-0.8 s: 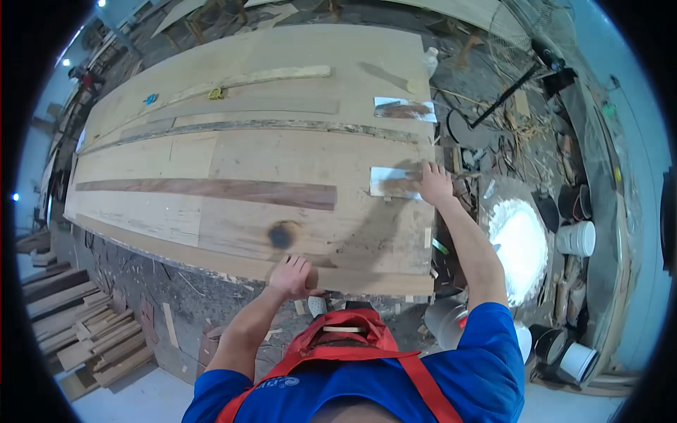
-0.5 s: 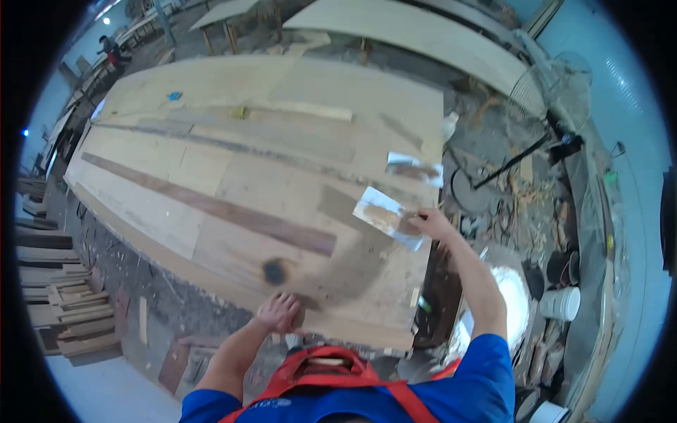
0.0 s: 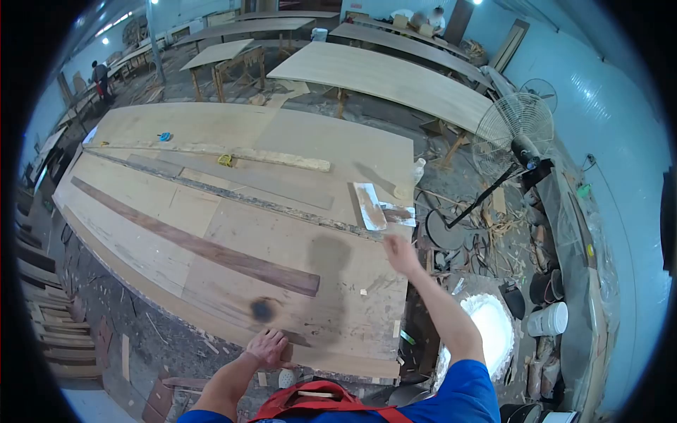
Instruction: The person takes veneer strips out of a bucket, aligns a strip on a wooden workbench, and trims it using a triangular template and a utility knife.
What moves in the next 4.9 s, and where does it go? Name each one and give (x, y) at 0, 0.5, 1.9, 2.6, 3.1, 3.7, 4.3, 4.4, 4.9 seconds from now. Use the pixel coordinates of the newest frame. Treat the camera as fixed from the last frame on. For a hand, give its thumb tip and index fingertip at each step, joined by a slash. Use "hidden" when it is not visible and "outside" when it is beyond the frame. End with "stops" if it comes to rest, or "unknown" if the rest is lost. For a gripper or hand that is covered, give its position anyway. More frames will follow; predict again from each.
left hand: (294, 367)/(284, 340) (294, 365)/(285, 338) (321, 372)/(311, 349) (311, 418)/(302, 415) outside outside outside outside outside
right hand: (386, 243)/(387, 239) (358, 384)/(367, 372) (412, 351)/(417, 341) unknown

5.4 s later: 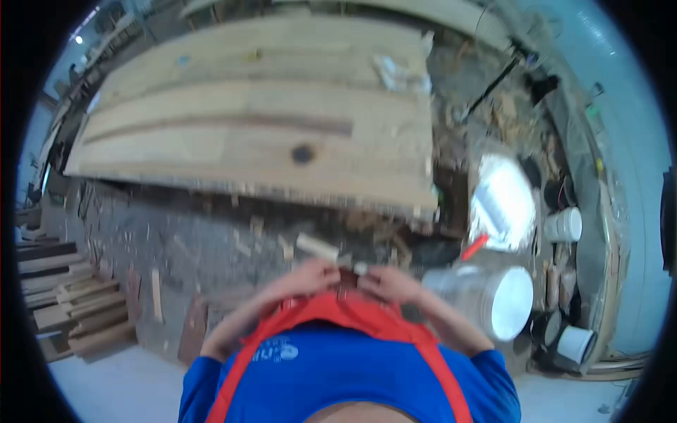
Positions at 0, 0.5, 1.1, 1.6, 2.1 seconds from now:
left hand: (338, 275)/(335, 273) (318, 271)/(319, 271) (350, 297)/(350, 291) (354, 303)/(355, 293) (360, 304)/(357, 293)
right hand: (362, 283)/(366, 282) (369, 283)/(367, 277) (366, 304)/(365, 294) (376, 312)/(376, 302) (371, 308)/(373, 299)

